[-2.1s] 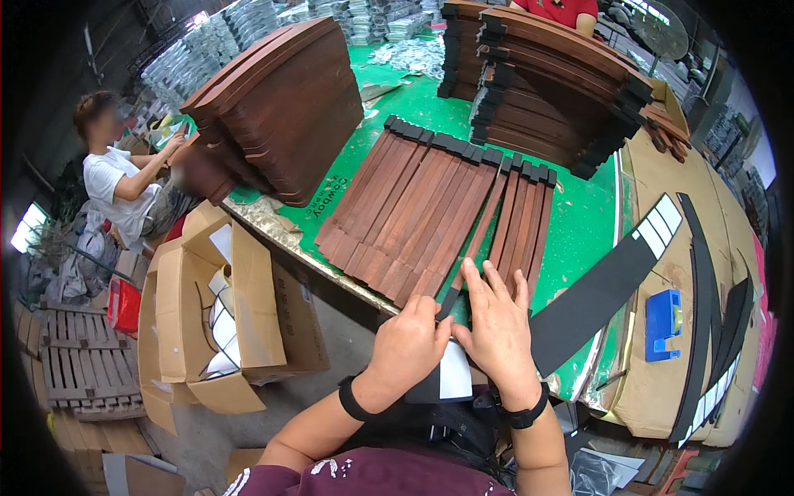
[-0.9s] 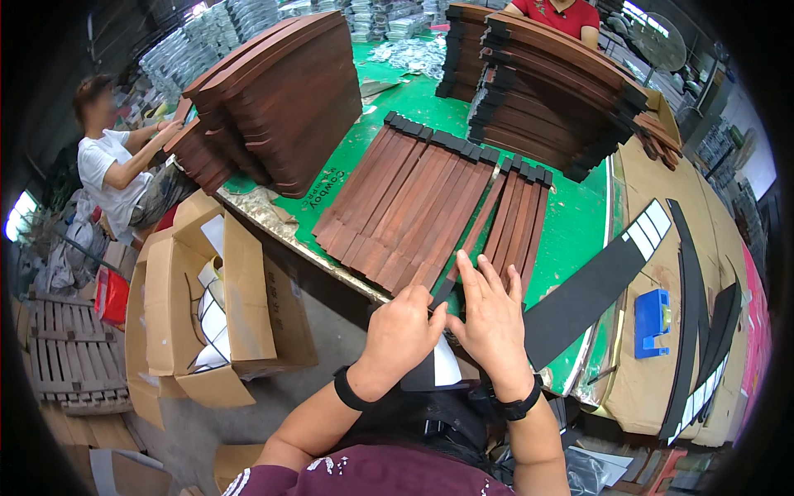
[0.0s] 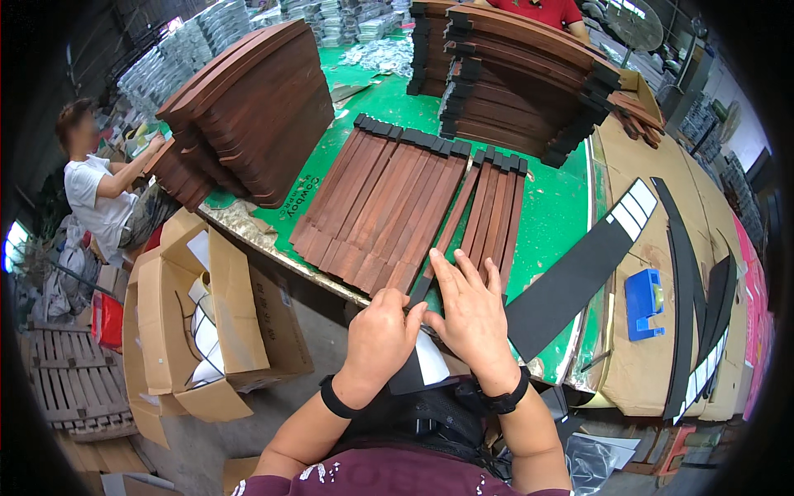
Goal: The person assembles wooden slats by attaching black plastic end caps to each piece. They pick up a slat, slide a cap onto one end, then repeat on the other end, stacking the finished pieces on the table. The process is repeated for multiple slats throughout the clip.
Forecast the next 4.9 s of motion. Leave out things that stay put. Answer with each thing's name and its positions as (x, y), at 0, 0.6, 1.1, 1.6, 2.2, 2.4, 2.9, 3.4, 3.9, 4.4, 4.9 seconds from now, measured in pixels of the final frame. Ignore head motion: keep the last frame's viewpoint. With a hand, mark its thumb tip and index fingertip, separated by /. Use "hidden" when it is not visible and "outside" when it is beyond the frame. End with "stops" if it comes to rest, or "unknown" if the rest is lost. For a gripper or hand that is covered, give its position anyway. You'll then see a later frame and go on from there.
black adhesive pad sheet: (417, 370) (414, 369) (413, 368) (416, 373) (409, 373) (398, 366) (369, 355) (372, 366) (370, 357) (376, 373) (402, 374)
small black adhesive pad: (419, 291) (419, 289) (415, 297) (419, 296) (420, 296) (429, 295) (451, 291) (451, 291) (451, 291) (451, 291) hidden
left hand: (422, 307)/(403, 305) (421, 306)/(402, 306) (421, 311)/(397, 304) (422, 313)/(404, 304) (424, 311)/(405, 304) (402, 303)/(382, 304) (367, 304)/(366, 303) (369, 329)/(374, 317) (375, 324)/(380, 314) (384, 321)/(387, 312) (415, 331)/(404, 313)

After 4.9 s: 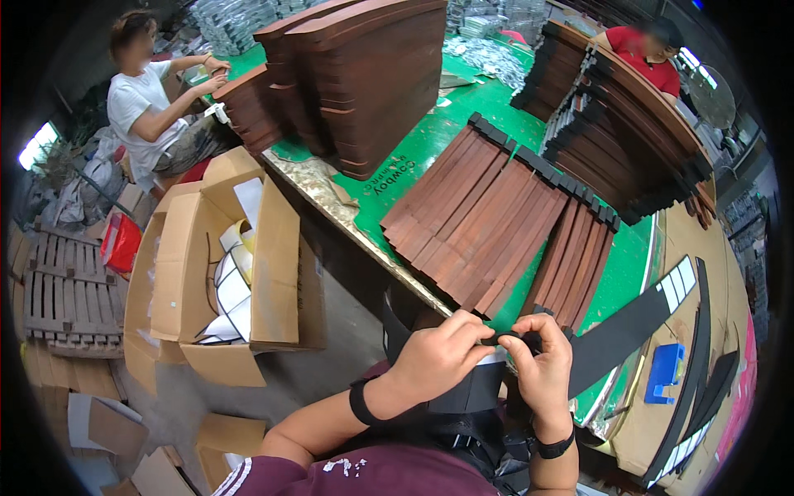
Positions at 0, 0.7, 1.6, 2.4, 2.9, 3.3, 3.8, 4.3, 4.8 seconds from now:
reddish-brown wooden slat: (527, 254) (527, 253) (530, 247) (527, 244) (527, 243) (524, 247) (527, 247) (534, 238) (545, 243)
small black adhesive pad: (493, 340) (487, 317) (494, 308) (497, 302) (494, 304) (489, 308) (490, 308) (495, 302) (522, 310)
left hand: (489, 351)/(486, 332) (484, 336)/(471, 328) (489, 324)/(470, 313) (486, 318)/(471, 307) (488, 318)/(472, 304) (483, 324)/(471, 308) (484, 322)/(472, 309) (493, 319)/(475, 312) (494, 318)/(472, 315)
right hand: (501, 339)/(517, 333) (492, 328)/(516, 286) (493, 326)/(524, 271) (493, 327)/(525, 273) (494, 324)/(500, 281) (496, 324)/(500, 283) (497, 323)/(502, 283) (497, 318)/(503, 279) (529, 335)/(534, 308)

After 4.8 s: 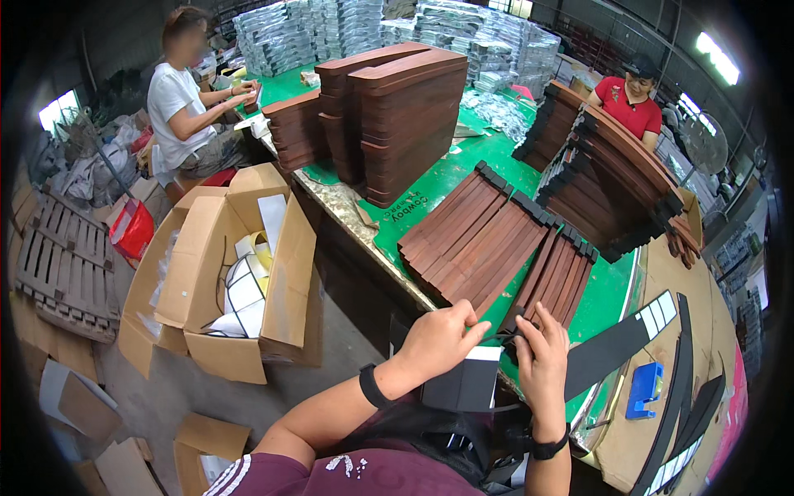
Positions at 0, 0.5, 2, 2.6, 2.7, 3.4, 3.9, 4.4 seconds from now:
black adhesive pad sheet: (462, 382) (433, 378) (449, 376) (463, 376) (464, 376) (459, 376) stops
left hand: (487, 325)/(468, 323) (463, 302)/(450, 311) (466, 337)/(456, 329) (480, 330)/(464, 322) (477, 329)/(463, 322) stops
right hand: (516, 344)/(520, 320) (440, 375)/(460, 345) (493, 316)/(507, 287) (495, 326)/(498, 294) (494, 323)/(503, 291) (489, 323)/(503, 289) (487, 325)/(480, 300) (487, 323)/(482, 299)

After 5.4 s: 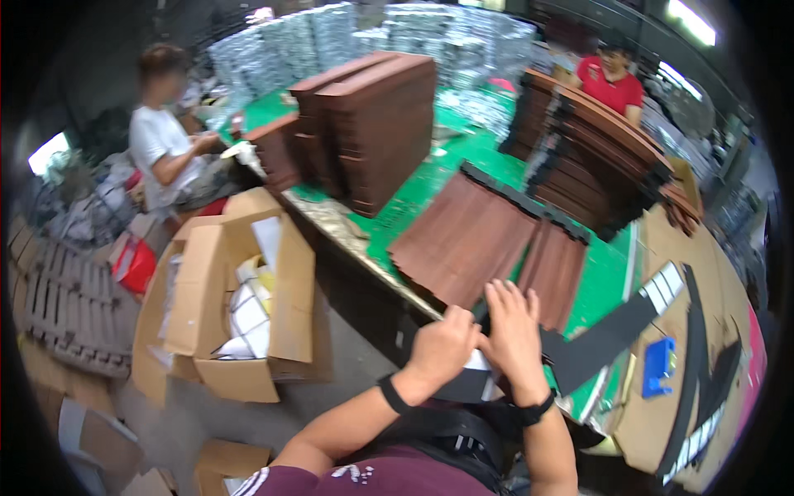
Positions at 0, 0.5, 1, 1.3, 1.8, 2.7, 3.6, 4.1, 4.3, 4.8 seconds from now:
reddish-brown wooden slat: (499, 254) (499, 254) (499, 254) (499, 254) (499, 254) (499, 254) (499, 254) (499, 254) (499, 254) (512, 264)
black adhesive pad sheet: (465, 381) (457, 389) (435, 384) (429, 373) (418, 379) (410, 389) (403, 396) (412, 407) (414, 401) (457, 381)
small black adhesive pad: (480, 314) (511, 311) (507, 314) (507, 314) (507, 314) (507, 314) (507, 314) (507, 314) hidden hidden
small black adhesive pad: hidden hidden hidden hidden hidden hidden (465, 351) (463, 356) (460, 343) (481, 321)
left hand: (478, 329)/(469, 325) (478, 337)/(463, 332) (452, 314)/(443, 311) (440, 304)/(432, 303) (431, 302)/(427, 301) (436, 314)/(433, 311) (443, 352)/(449, 330) (456, 369)/(464, 361) (451, 357)/(451, 346) (478, 331)/(470, 319)
right hand: (478, 331)/(494, 285) (512, 325)/(524, 286) (445, 382)/(460, 349) (445, 377)/(463, 335) (429, 390)/(446, 360) (423, 391)/(425, 364) (486, 351)/(475, 342) (475, 354)/(466, 339) (487, 326)/(501, 290) (483, 339)/(496, 306)

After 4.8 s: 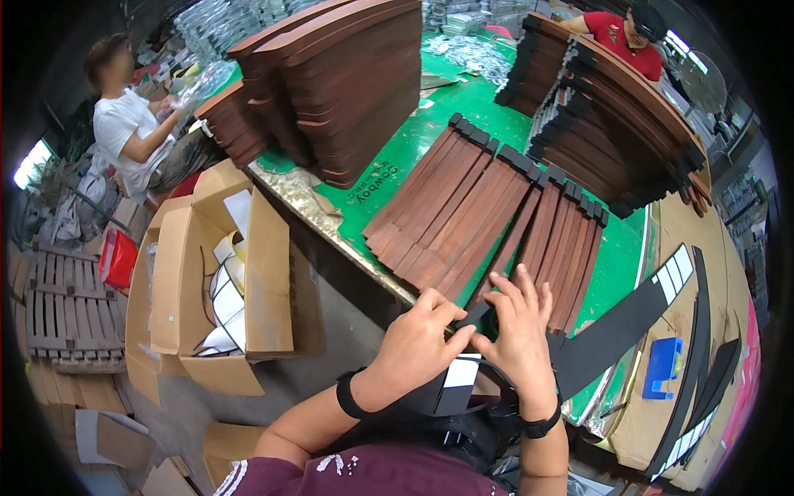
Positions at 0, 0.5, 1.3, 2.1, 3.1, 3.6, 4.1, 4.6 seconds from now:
left hand: (467, 331)/(458, 315) (463, 324)/(449, 314) (462, 324)/(450, 314) (465, 328)/(449, 322) (466, 326)/(444, 322) stops
right hand: (474, 335)/(489, 298) (469, 331)/(498, 271) (467, 329)/(477, 276) (470, 330)/(476, 282) (468, 329)/(492, 276) (467, 328)/(491, 276) (469, 330)/(491, 275) (465, 331)/(463, 287)

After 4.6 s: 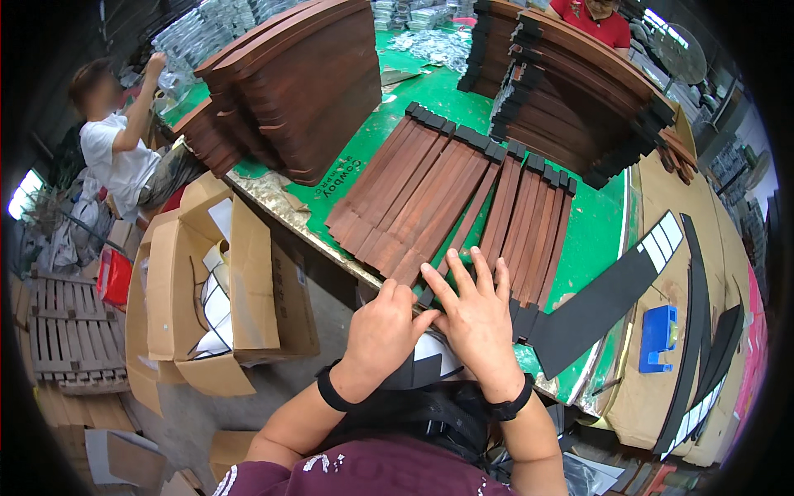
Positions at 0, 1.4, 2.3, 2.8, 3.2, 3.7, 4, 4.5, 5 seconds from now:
reddish-brown wooden slat: (464, 227) (484, 219) stops
black adhesive pad sheet: (414, 368) (338, 365) (365, 384) (380, 373) (406, 354) (415, 355) (415, 356) (419, 354) (418, 361)
small black adhesive pad: (427, 296) (465, 290) (465, 290) hidden hidden hidden hidden hidden hidden
small black adhesive pad: hidden hidden (402, 321) (399, 309) (424, 291) stops
left hand: (430, 313)/(409, 302) (329, 282)/(311, 258) (396, 350)/(395, 316) (398, 322)/(388, 312) (424, 303)/(409, 296) (430, 296)/(410, 293) (427, 296)/(412, 295) (430, 303)/(415, 291) (428, 308)/(413, 301)
right hand: (436, 313)/(426, 266) (348, 380)/(358, 342) (424, 327)/(412, 318) (439, 303)/(433, 263) (436, 309)/(442, 265) (433, 307)/(440, 259) (435, 305)/(437, 258) (436, 306)/(424, 265) (441, 307)/(424, 264)

